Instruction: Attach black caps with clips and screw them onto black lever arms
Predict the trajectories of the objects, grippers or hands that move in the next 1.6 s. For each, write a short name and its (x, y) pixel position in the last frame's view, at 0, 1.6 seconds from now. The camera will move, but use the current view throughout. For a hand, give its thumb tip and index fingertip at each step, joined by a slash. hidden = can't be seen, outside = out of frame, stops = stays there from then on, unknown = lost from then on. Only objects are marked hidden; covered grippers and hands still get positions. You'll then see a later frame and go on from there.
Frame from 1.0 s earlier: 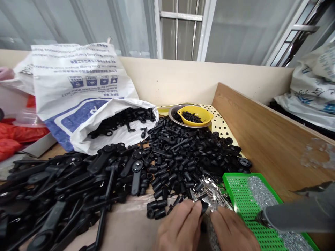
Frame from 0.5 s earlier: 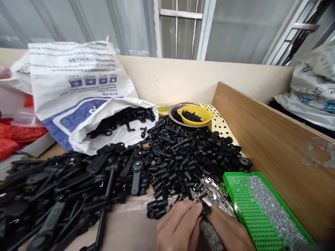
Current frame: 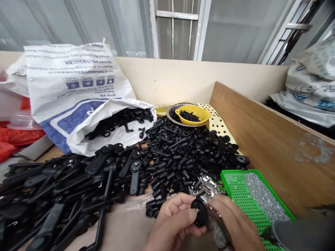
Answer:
round black cap: (199, 213) outside
left hand: (199, 212)/(199, 207) outside
right hand: (219, 230)/(210, 207) outside

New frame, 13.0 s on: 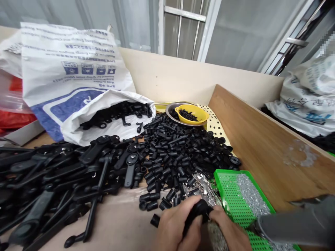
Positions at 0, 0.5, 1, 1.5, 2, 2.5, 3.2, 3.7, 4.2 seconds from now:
gray electric screwdriver: (298, 225) (298, 225) (320, 210) (297, 162) (276, 153) (271, 156) (303, 160) (311, 163) (319, 166)
black lever arm: (193, 218) (203, 214) (212, 210) (213, 197) (214, 198) (213, 198) (215, 196) (216, 196) (219, 196)
round black cap: (204, 208) (214, 202) (223, 197) (224, 189) (223, 190) (223, 190) (225, 189) stops

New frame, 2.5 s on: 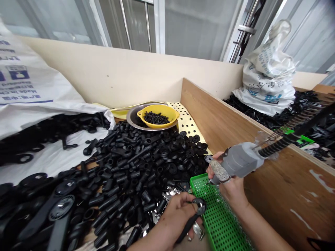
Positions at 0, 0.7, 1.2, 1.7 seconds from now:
gray electric screwdriver: (239, 161) (275, 190) (287, 198) (301, 209)
right hand: (212, 164)/(217, 157) (264, 182)/(242, 170) unknown

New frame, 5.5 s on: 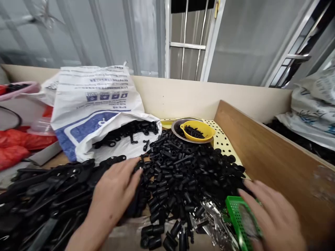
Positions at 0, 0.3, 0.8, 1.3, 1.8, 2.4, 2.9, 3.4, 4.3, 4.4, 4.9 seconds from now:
round black cap: hidden hidden hidden hidden hidden hidden hidden hidden (205, 185) (206, 190) (203, 225)
small metal clip: hidden hidden hidden hidden hidden hidden hidden hidden (218, 195) (216, 198) (207, 216)
left hand: (140, 170)/(140, 159) (178, 193)/(184, 184) (183, 199)/(190, 192) (194, 204)/(201, 201) (199, 207)/(205, 207) (212, 206)/(216, 210) (217, 197)/(214, 199) (218, 196)/(217, 199) (204, 178)/(204, 183) (207, 186)/(206, 188) (208, 238)/(220, 220)
right hand: (250, 225)/(232, 197) (240, 219)/(224, 201) (231, 219)/(219, 207) (230, 217)/(218, 209) (228, 217)/(217, 208) (234, 211)/(227, 208) (224, 221)/(213, 212) unknown

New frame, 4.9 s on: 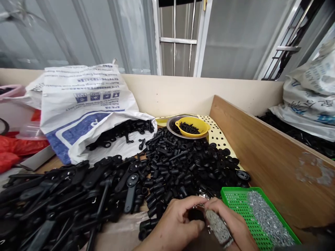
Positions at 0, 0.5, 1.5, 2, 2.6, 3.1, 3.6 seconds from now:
round black cap: (196, 215) (193, 211) (194, 226) (201, 250) outside outside outside
small metal clip: (200, 206) (201, 213) (200, 238) outside outside outside outside
left hand: (201, 226)/(212, 209) (196, 217)/(197, 196) (196, 236)/(201, 219) outside/(203, 229) outside outside outside
right hand: (206, 223)/(206, 224) (213, 232)/(209, 227) (211, 249)/(202, 242) outside/(200, 242) outside outside outside

